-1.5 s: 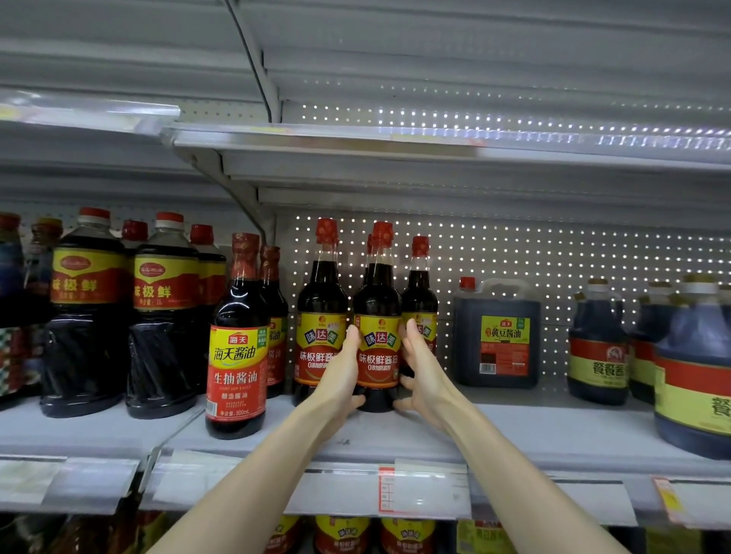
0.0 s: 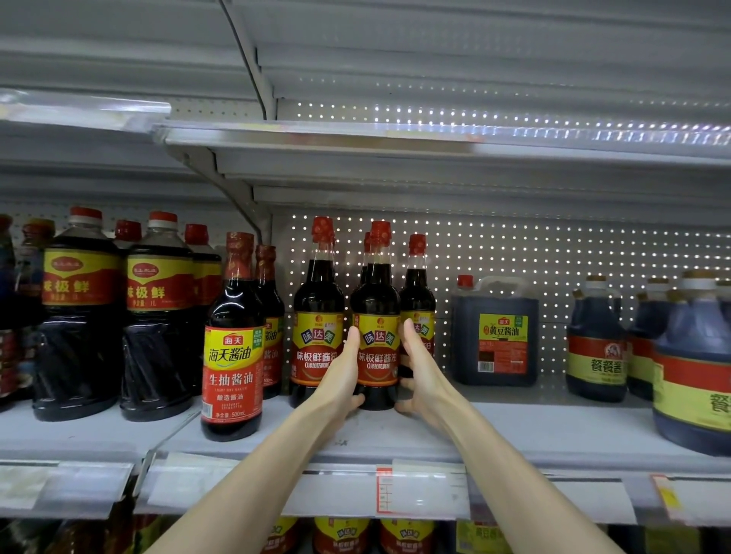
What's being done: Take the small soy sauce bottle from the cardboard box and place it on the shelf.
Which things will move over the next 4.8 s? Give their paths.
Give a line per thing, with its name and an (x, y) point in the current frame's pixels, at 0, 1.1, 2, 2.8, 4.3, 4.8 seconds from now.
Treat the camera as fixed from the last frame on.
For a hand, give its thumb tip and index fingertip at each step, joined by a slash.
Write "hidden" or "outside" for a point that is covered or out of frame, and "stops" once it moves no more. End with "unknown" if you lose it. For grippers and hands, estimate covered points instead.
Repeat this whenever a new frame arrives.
left hand: (358, 327)/(364, 337) (354, 323)/(359, 333) outside outside outside outside
right hand: (403, 321)/(388, 333) (409, 311)/(402, 324) outside outside outside outside

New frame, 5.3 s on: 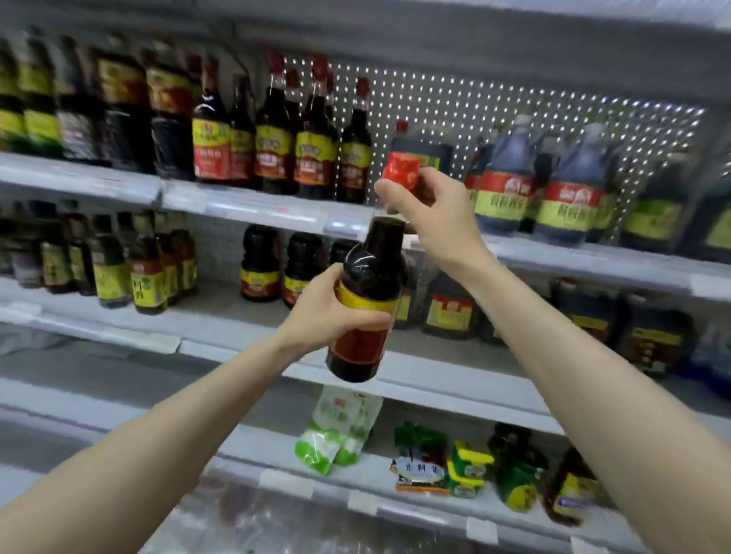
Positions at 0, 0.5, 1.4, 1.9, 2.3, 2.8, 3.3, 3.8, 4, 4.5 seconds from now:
small red-capped soy sauce bottle: (370, 288) (382, 177) (307, 86) (319, 122) (328, 130) (325, 129) (321, 126) stops
left hand: (392, 320)/(369, 280) (406, 213)/(379, 180) (323, 127)/(316, 98) (337, 145)/(333, 135) (339, 144)/(336, 139) (319, 116)/(334, 139) (306, 116)/(323, 130) stops
right hand: (377, 181)/(388, 197) (364, 96)/(363, 116) (299, 40)/(313, 53) (321, 79)/(333, 106) (334, 81)/(347, 113) (329, 120)/(353, 122) (330, 103)/(350, 128) (329, 108)/(342, 132) (343, 124)/(331, 138) (348, 123)/(334, 135)

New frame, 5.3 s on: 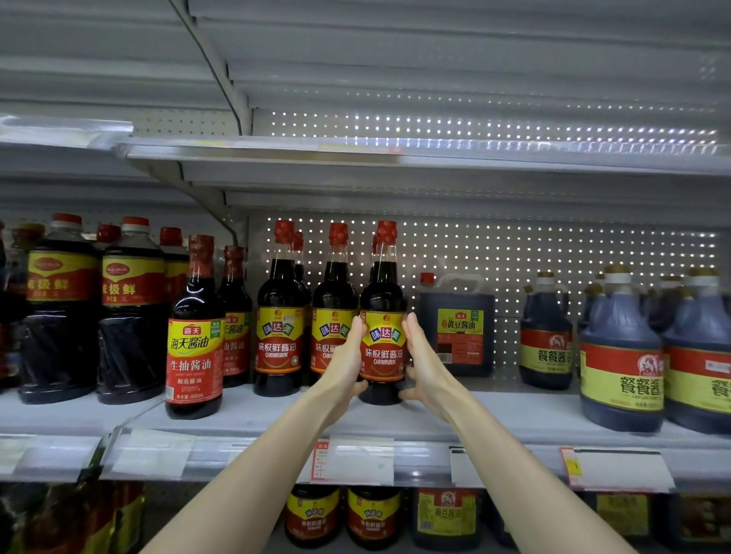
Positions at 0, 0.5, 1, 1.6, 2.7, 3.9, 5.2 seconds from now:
small red-capped soy sauce bottle: (383, 326) (383, 321) (384, 321) (385, 321) (317, 334) stops
left hand: (362, 317)/(371, 326) (363, 315)/(369, 326) (367, 316)/(371, 325) (366, 315)/(369, 324) (446, 368)/(436, 358) outside outside
right hand: (407, 313)/(389, 326) (407, 311)/(386, 324) (407, 312)/(388, 324) (407, 315)/(386, 327) (502, 349)/(485, 340) outside outside

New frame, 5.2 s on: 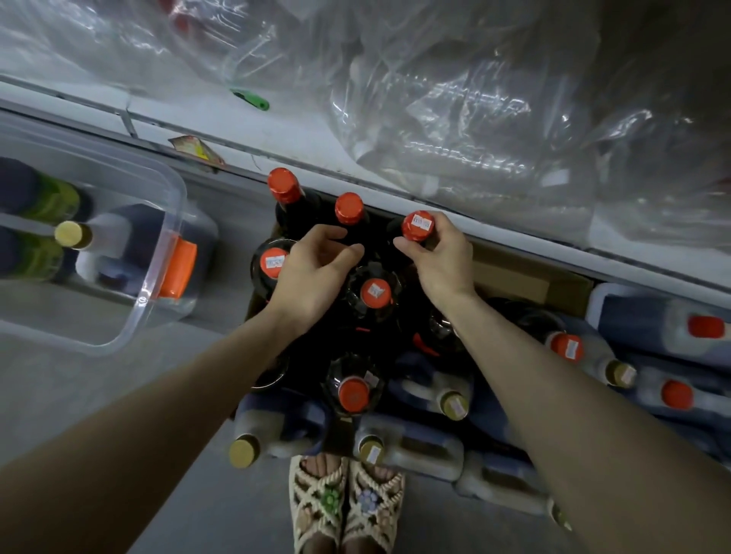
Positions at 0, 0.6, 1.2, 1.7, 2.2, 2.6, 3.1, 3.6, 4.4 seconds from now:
small red-capped soy sauce bottle: (405, 247) (591, 137) hidden hidden hidden hidden hidden hidden hidden
left hand: (358, 241)/(350, 229) (440, 177)/(417, 139) unknown
right hand: (393, 237)/(406, 221) (581, 38)/outside unknown

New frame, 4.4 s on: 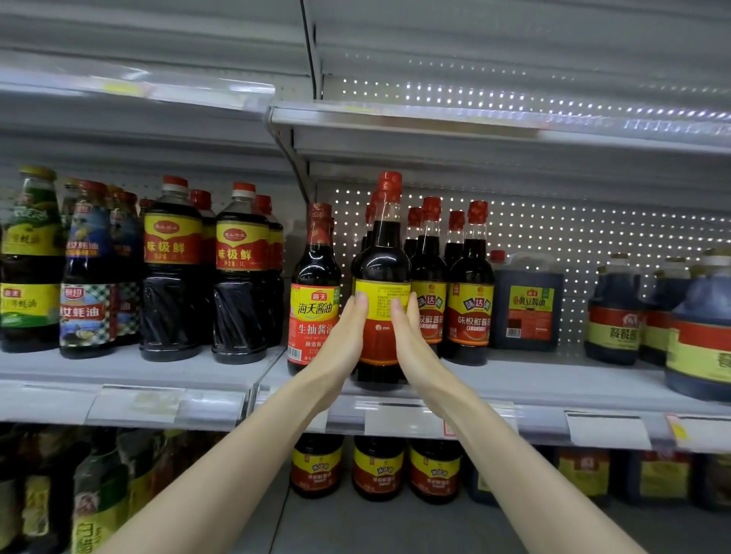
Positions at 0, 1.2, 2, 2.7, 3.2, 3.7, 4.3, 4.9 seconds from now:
left hand: (367, 288)/(380, 287) (358, 291)/(387, 298) (360, 294)/(379, 295) (362, 298)/(379, 296) (362, 298)/(360, 292) (362, 300)/(366, 294) (360, 302)/(375, 302) (358, 299)/(377, 300)

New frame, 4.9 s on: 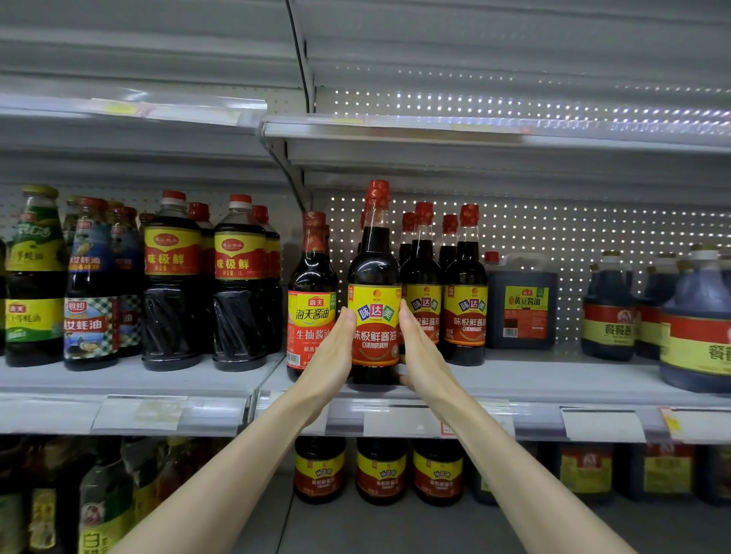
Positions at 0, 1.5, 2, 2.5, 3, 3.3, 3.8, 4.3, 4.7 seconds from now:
small red-capped soy sauce bottle: (373, 297) (443, 317) stops
left hand: (354, 304)/(372, 304) outside outside outside outside outside outside outside outside
right hand: (399, 304)/(398, 295) outside/(625, 544) outside outside outside outside outside outside outside

